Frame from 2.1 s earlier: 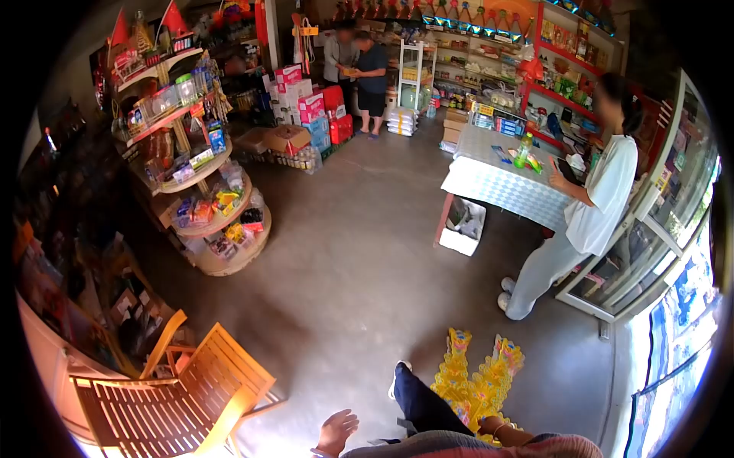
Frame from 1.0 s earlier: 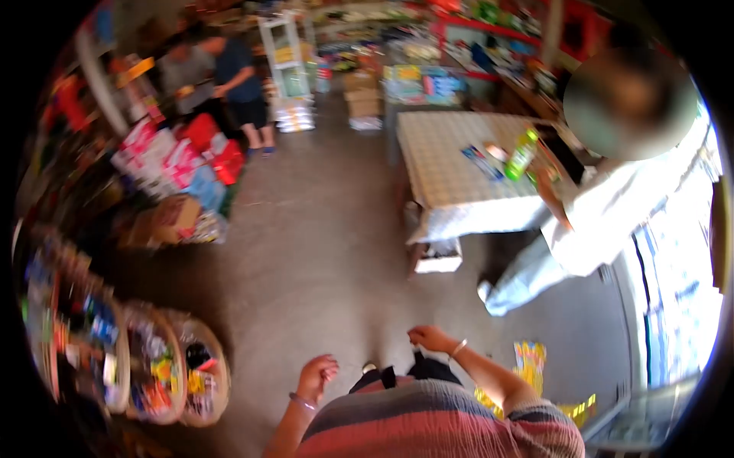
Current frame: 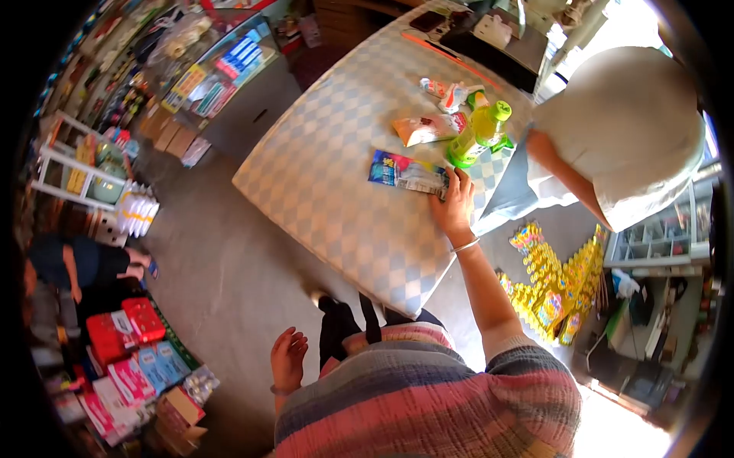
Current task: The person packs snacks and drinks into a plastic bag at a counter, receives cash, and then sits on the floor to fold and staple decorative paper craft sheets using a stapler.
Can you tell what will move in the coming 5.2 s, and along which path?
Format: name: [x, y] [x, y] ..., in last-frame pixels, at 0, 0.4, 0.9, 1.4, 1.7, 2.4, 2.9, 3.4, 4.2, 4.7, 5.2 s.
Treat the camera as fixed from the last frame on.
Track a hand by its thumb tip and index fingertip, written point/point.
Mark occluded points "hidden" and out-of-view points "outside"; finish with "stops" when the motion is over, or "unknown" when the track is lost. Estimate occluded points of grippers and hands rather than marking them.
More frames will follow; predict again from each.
red plastic bag: outside outside outside outside outside outside outside outside [146, 23] [142, 54] [153, 88]
left hand: [288, 336]/[293, 329] [225, 237]/[235, 235] [165, 193]/[171, 192] [155, 119]/[159, 117] [151, 83]/[153, 81] [147, 67]/[147, 65] [149, 66]/[149, 63] [149, 67]/[150, 64] [141, 62]/[143, 59] [142, 55]/[149, 51] [150, 85]/[161, 84]
right hand: [435, 195]/[450, 168] [413, 186]/[431, 164] [327, 174]/[338, 161] [314, 163]/[325, 151] [324, 139]/[335, 128] [149, 4]/[147, 4] outside outside [136, 40]/[136, 39] [136, 68]/[139, 63] [143, 92]/[147, 92]

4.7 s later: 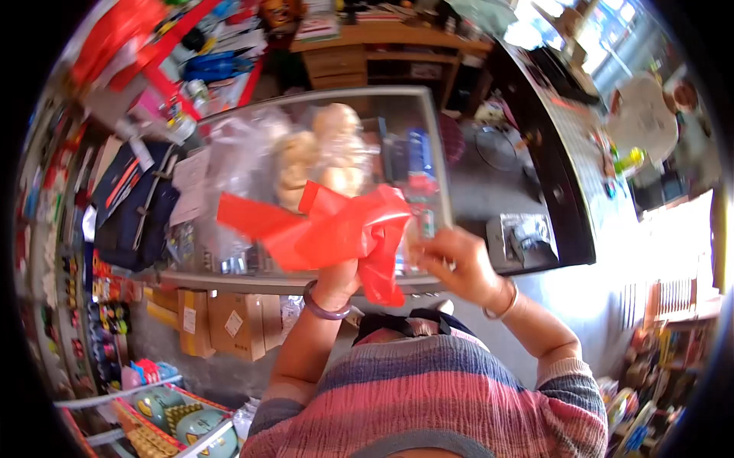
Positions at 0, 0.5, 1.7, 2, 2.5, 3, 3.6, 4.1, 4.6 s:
red plastic bag: [338, 229] [621, 249] [581, 103] [569, 87] [579, 77] [580, 71] [579, 63] [584, 78] [585, 84]
left hand: [363, 230]/[365, 210] [585, 246]/[582, 237] [544, 99]/[546, 101] [536, 86]/[538, 88] [550, 73]/[550, 75] [553, 67]/[554, 71] [576, 84]/[573, 82] [576, 91]/[575, 93] [578, 93]/[578, 91]
right hand: [424, 265]/[422, 250] [608, 254]/[600, 252] [585, 128]/[581, 128] [574, 111]/[571, 113] [578, 99]/[574, 99] [581, 95]/[576, 96] [572, 85]/[575, 89] [572, 93]/[574, 97] [574, 100]/[574, 102]

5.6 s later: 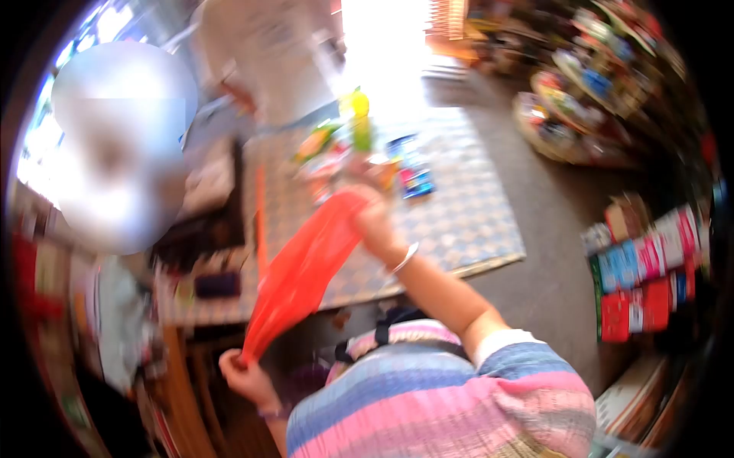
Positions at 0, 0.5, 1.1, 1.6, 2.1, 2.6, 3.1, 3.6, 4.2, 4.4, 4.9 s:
red plastic bag: [304, 269] [352, 311] [385, 286] [320, 273] [325, 279] [313, 275] [310, 284] [317, 256] [322, 245] [324, 238] [321, 232]
green tea bottle: [360, 120] [360, 120] [360, 120] [360, 120] [361, 117] [355, 181] [354, 285] [341, 265] [309, 242] [310, 236] [309, 235]
blue snack packet: [409, 167] [409, 167] [409, 167] [409, 167] [409, 167] [409, 167] [409, 167] [409, 167] [409, 167] [408, 166] [362, 159]
left hand: [247, 355]/[239, 353] [348, 298]/[338, 278] [347, 298]/[346, 267] [268, 289]/[259, 261] [268, 304]/[257, 281] [265, 275]/[260, 241] [282, 299]/[280, 267] [311, 322]/[303, 287] [293, 304]/[284, 263] [296, 298]/[287, 258] [296, 293]/[288, 251]
right hand: [345, 201]/[338, 196] [365, 283]/[366, 273] [360, 301]/[358, 290] [362, 294]/[354, 287] [348, 127]/[370, 109] [366, 190]/[353, 187] [335, 272]/[340, 286] [336, 240]/[329, 241] [378, 197]/[373, 191] [406, 165]/[421, 148] [364, 162]/[373, 153]

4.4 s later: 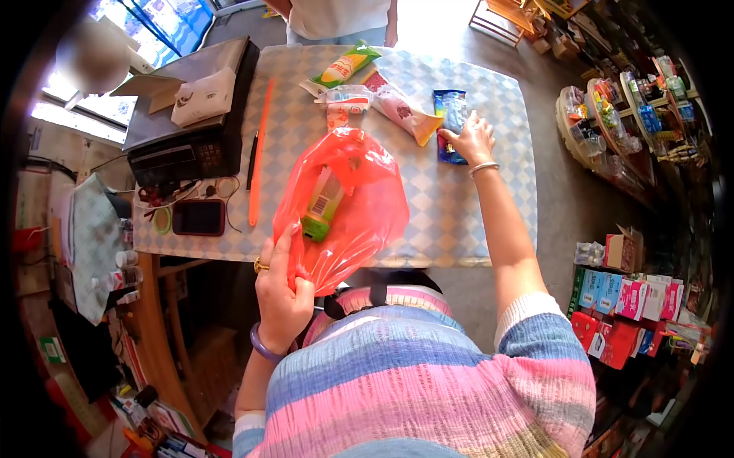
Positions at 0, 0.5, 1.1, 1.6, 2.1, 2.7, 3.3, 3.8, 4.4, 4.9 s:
red plastic bag: [344, 208] [340, 198] [338, 214] [320, 226] [308, 229] [282, 218] [297, 203] [311, 202] [305, 203] [289, 254]
green tea bottle: [325, 200] [323, 197] [317, 213] [312, 229] [306, 246] [311, 192] hidden hidden hidden hidden
blue snack packet: [451, 126] [401, 101] [428, 122] [363, 242] [282, 236] [266, 219] hidden hidden hidden hidden
pink snack packet: [404, 109] [404, 109] [403, 112] [341, 250] [296, 233] [284, 214] hidden hidden hidden hidden
green and yellow corn snack packet: [344, 68] [344, 68] [344, 68] [344, 68] [344, 68] [344, 68] [344, 68] [334, 76] [386, 42] [267, 186]
left hand: [294, 279]/[291, 227] [295, 271]/[293, 218] [293, 279]/[287, 231] [295, 300]/[289, 251] [270, 291]/[245, 237] [228, 272]/[213, 230] [224, 288]/[212, 269] [242, 301]/[233, 264] [232, 306]/[219, 262] [239, 320]/[214, 261]
right hand: [450, 125]/[474, 113] [405, 107]/[416, 98] [419, 127]/[416, 126] [346, 247]/[343, 240] [324, 196]/[338, 175] [360, 160]/[399, 94] [398, 131]/[398, 104] [349, 66]/[329, 50] [382, 50]/[372, 44] [255, 285]/[207, 236]

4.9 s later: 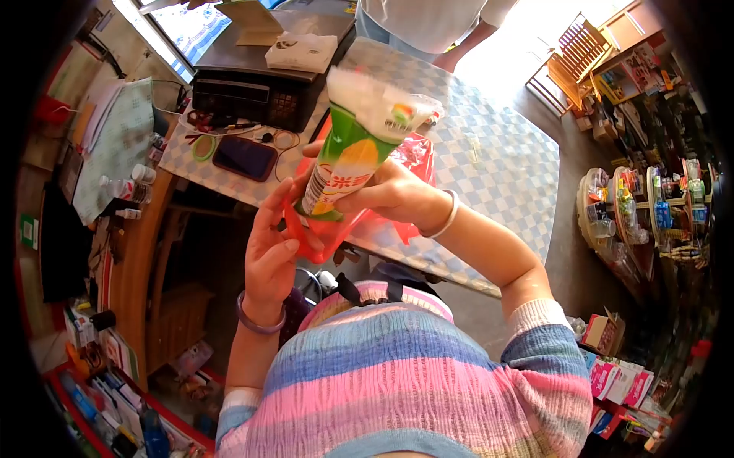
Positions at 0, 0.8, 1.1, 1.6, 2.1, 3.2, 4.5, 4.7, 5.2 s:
red plastic bag: [373, 200] [371, 187] [374, 189] [369, 198] [389, 190] [374, 202] [393, 111] [391, 92] [383, 97]
green tea bottle: hidden hidden hidden [390, 169] [399, 159] [356, 187] hidden hidden hidden
green and yellow corn snack packet: [356, 143] [367, 182] [370, 178] [370, 192] [393, 189] [367, 214] hidden hidden hidden
small white and orange snack packets: [419, 112] [419, 112] [419, 112] [419, 112] [416, 114] [388, 68] hidden hidden hidden
left hand: [295, 246]/[289, 183] [282, 258]/[285, 189] [278, 258]/[283, 180] [274, 270]/[285, 197] [284, 268]/[306, 242] [286, 256]/[286, 193] [364, 114]/[386, 50] [390, 79]/[402, 34] [376, 57]/[386, 34]
right hand: [347, 208]/[313, 149] [420, 176]/[410, 162] [451, 167]/[449, 143] [446, 225]/[417, 179] [427, 115]/[418, 87] [403, 99]/[371, 65] [459, 40]/[458, 38] [449, 28]/[448, 26] [439, 42]/[425, 28]

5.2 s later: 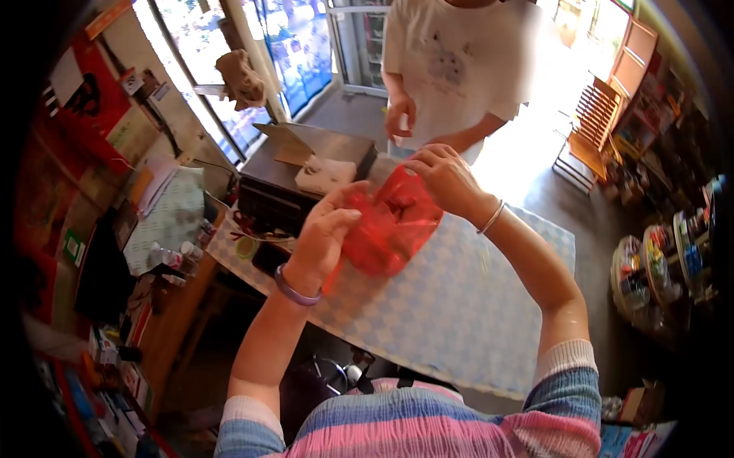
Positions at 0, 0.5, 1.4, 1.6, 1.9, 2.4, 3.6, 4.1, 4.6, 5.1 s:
red plastic bag: [390, 223] [398, 233] [407, 247] stops
left hand: [356, 214]/[368, 187] [356, 256]/[369, 225] [351, 350]/[352, 347] [376, 382]/[389, 373] [416, 423]/[432, 405] [487, 441]/[478, 433] [438, 426]/[443, 422] unknown
right hand: [425, 176]/[411, 165] [409, 280]/[403, 264] [371, 402]/[348, 390] [343, 410]/[356, 391] [435, 397]/[446, 384] [445, 443]/[439, 436] [399, 428]/[397, 425] [379, 420]/[380, 420] [373, 415]/[374, 415] [368, 413]/[369, 413]

